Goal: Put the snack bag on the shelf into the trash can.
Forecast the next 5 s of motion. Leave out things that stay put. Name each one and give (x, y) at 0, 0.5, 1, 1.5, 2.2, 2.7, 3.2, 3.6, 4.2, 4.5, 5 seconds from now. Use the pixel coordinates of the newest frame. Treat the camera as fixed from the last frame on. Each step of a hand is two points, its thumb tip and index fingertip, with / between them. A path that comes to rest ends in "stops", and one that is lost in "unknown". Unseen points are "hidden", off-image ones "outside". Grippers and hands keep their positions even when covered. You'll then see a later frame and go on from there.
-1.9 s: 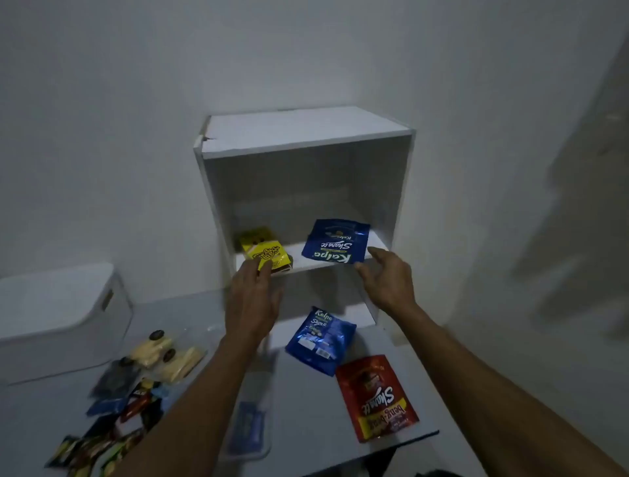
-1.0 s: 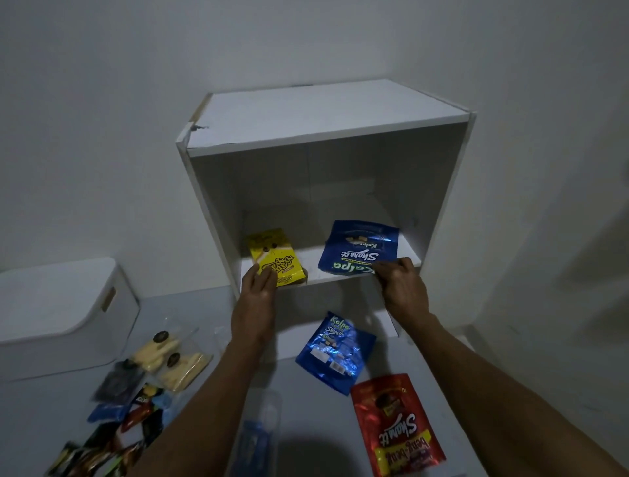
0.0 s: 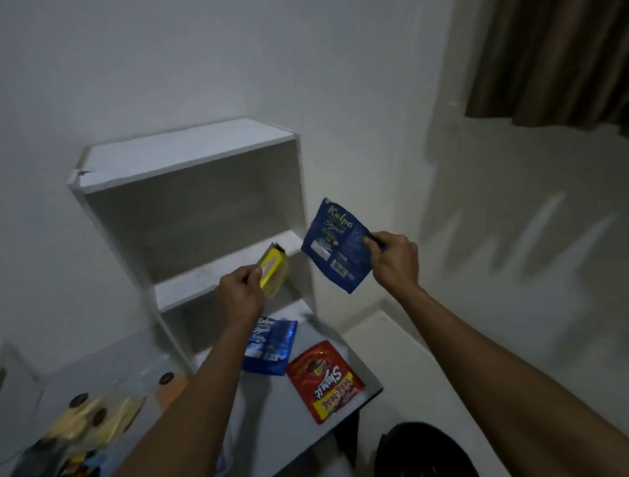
yellow snack packet: (272, 269) (374, 374) (398, 462) outside stops
blue Kalpa snack pouch: (339, 245) (460, 386) (472, 474) outside outside outside outside outside outside outside hidden
shiny blue Kalpa snack pouch: (268, 345) (268, 345) (268, 345) (268, 345) (268, 345) (268, 345) (268, 345) (269, 349) (281, 335) (323, 326) (419, 398)
red Beng-Beng snack pouch: (324, 381) (324, 381) (324, 381) (324, 381) (324, 381) (324, 381) (324, 381) (327, 390) (338, 365) (385, 363) (489, 442)
left hand: (257, 270)/(260, 271) (356, 367)/(361, 374) (416, 429)/(417, 445) (433, 441)/(417, 436) (369, 365)/(360, 362) (248, 403)/(235, 396) (248, 361)/(230, 359) (256, 364)/(234, 361) (249, 333)/(248, 335) (291, 326)/(291, 326) (412, 386)/(410, 386)
right hand: (370, 236)/(366, 238) (492, 388)/(487, 394) (502, 453)/(496, 465) (469, 449)/(484, 449) (434, 362)/(440, 355) (349, 396)/(368, 385) (334, 377)/(358, 372) (328, 378)/(353, 373) (338, 346)/(344, 352) (386, 340)/(393, 348) (526, 418)/(527, 423)

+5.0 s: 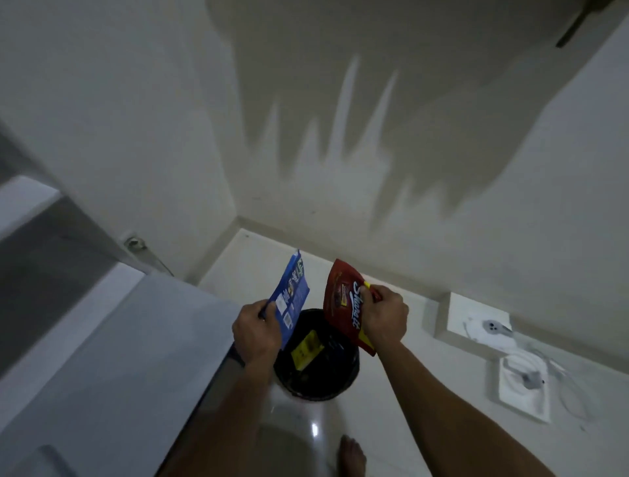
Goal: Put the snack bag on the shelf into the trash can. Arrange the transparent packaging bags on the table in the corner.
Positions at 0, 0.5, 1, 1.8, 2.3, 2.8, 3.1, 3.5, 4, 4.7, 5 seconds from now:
shiny blue Kalpa snack pouch: (290, 298) (301, 341) (308, 359) (308, 359) (308, 359) hidden hidden hidden hidden hidden hidden
red Beng-Beng snack pouch: (348, 305) (343, 351) (314, 335) (314, 335) hidden hidden hidden hidden hidden hidden hidden
left hand: (271, 304)/(270, 305) (300, 331)/(298, 335) (303, 328)/(296, 334) (197, 410)/(179, 401) outside outside outside outside outside unknown
right hand: (366, 284)/(368, 286) (356, 321)/(356, 323) (349, 317)/(359, 313) (283, 343)/(293, 337) outside outside outside outside outside outside unknown

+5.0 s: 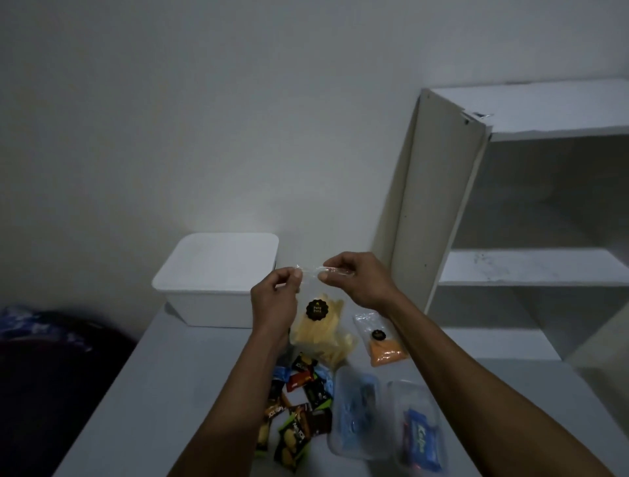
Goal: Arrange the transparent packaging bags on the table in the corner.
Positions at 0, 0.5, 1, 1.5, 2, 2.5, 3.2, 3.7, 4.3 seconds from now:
small clear bag of yellow sticks: (316, 311) (297, 304) (302, 292) (302, 288) (305, 281) (302, 280) (311, 278) (302, 275) (299, 281)
left hand: (298, 268)/(301, 272) (282, 261)/(285, 262) (283, 249)/(285, 252) (280, 249)/(283, 251) (282, 246)/(285, 247) (279, 244)/(282, 246) (302, 242)/(303, 255) (296, 245)/(295, 252) (289, 247)/(289, 257)
right hand: (320, 274)/(325, 267) (286, 258)/(294, 264) (294, 248)/(299, 253) (303, 249)/(306, 254) (315, 245)/(321, 251) (320, 245)/(324, 248) (309, 246)/(310, 254) (311, 256)/(316, 268) (312, 257)/(318, 271)

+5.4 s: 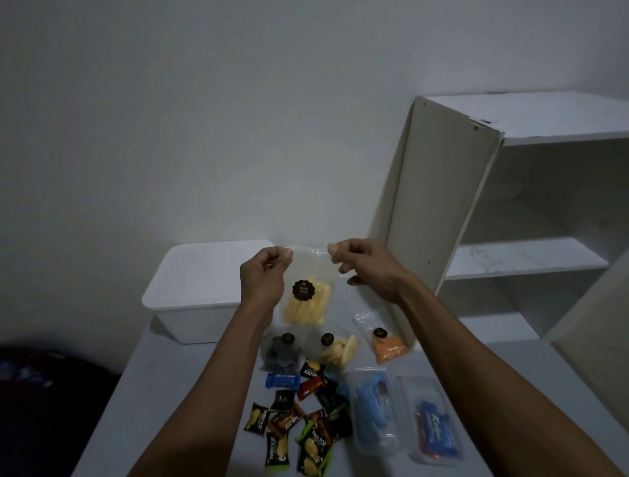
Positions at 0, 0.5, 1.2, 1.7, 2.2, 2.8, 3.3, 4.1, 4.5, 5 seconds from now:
small clear bag of yellow sticks: (306, 290) (332, 297) (310, 269) (309, 267) (307, 266) (307, 266) (307, 266) hidden hidden hidden
larger clear bag of yellow sticks: (335, 347) (335, 347) (335, 347) (335, 347) (335, 347) (332, 345) (336, 297) (331, 317) (354, 296) (356, 293)
left hand: (290, 251)/(290, 253) (318, 289)/(319, 289) (297, 268)/(296, 268) (297, 268)/(292, 267) (311, 314)/(297, 311) (309, 324)/(298, 322) (307, 270)/(304, 270) (311, 266)/(316, 271) (337, 251)/(341, 256) (331, 246)/(335, 250)
right hand: (331, 249)/(330, 256) (348, 287)/(346, 289) (319, 267)/(321, 267) (320, 264)/(323, 265) (326, 315)/(333, 308) (335, 316)/(334, 318) (348, 282)/(352, 283) (331, 272)/(335, 266) (344, 252)/(349, 255) (351, 245)/(353, 247)

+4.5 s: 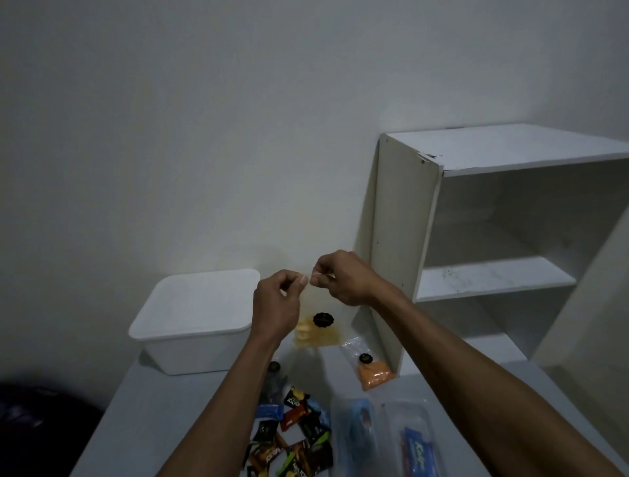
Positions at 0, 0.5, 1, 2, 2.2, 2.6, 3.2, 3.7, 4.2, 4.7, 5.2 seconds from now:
larger clear bag of yellow sticks: (318, 319) (320, 316) (312, 313) (307, 303) (306, 304) (302, 300) (308, 305) (306, 300) (293, 295) (299, 311) (284, 304)
left hand: (301, 276)/(305, 281) (296, 271)/(300, 276) (295, 267)/(298, 270) (278, 266)/(280, 268) (277, 265)/(279, 266) (274, 263)/(276, 264) (291, 263)/(292, 264) (286, 260)/(288, 274) (281, 256)/(283, 265) (279, 266)/(279, 279) (260, 267)/(262, 268)
right hand: (309, 277)/(314, 280) (315, 270)/(318, 272) (318, 268)/(324, 273) (322, 266)/(328, 267) (321, 264)/(328, 265) (325, 260)/(328, 262) (310, 262)/(320, 269) (300, 264)/(304, 274) (302, 271)/(305, 281) (300, 278)/(302, 289) (307, 257)/(307, 268)

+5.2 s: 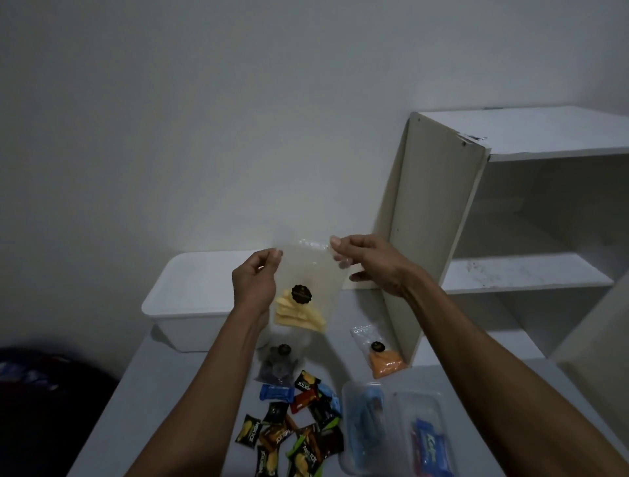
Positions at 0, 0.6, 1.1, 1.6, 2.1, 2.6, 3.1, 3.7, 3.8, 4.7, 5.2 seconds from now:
larger clear bag of yellow sticks: (304, 290) (337, 309) (345, 300) (345, 306) (345, 299) (351, 292) stops
clear bag of dark snacks: (279, 362) (279, 362) (279, 362) (279, 362) (279, 362) (279, 362) (283, 351) (291, 345) (297, 335) (309, 308) (331, 300)
left hand: (280, 251)/(281, 252) (307, 279)/(305, 280) (326, 263)/(325, 264) (330, 267)/(329, 269) (329, 272)/(322, 275) (284, 329)/(284, 333) (276, 344)/(265, 359) (286, 350)/(283, 352) (291, 341)/(289, 347) (293, 265)/(294, 266) (318, 249)/(322, 251)
right hand: (332, 243)/(330, 254) (355, 276)/(355, 280) (361, 261)/(363, 269) (363, 270)/(363, 273) (365, 278)/(366, 279) (328, 327)/(330, 323) (297, 345)/(309, 342) (301, 342)/(301, 338) (307, 332)/(306, 328) (340, 294)/(342, 284) (324, 250)/(327, 250)

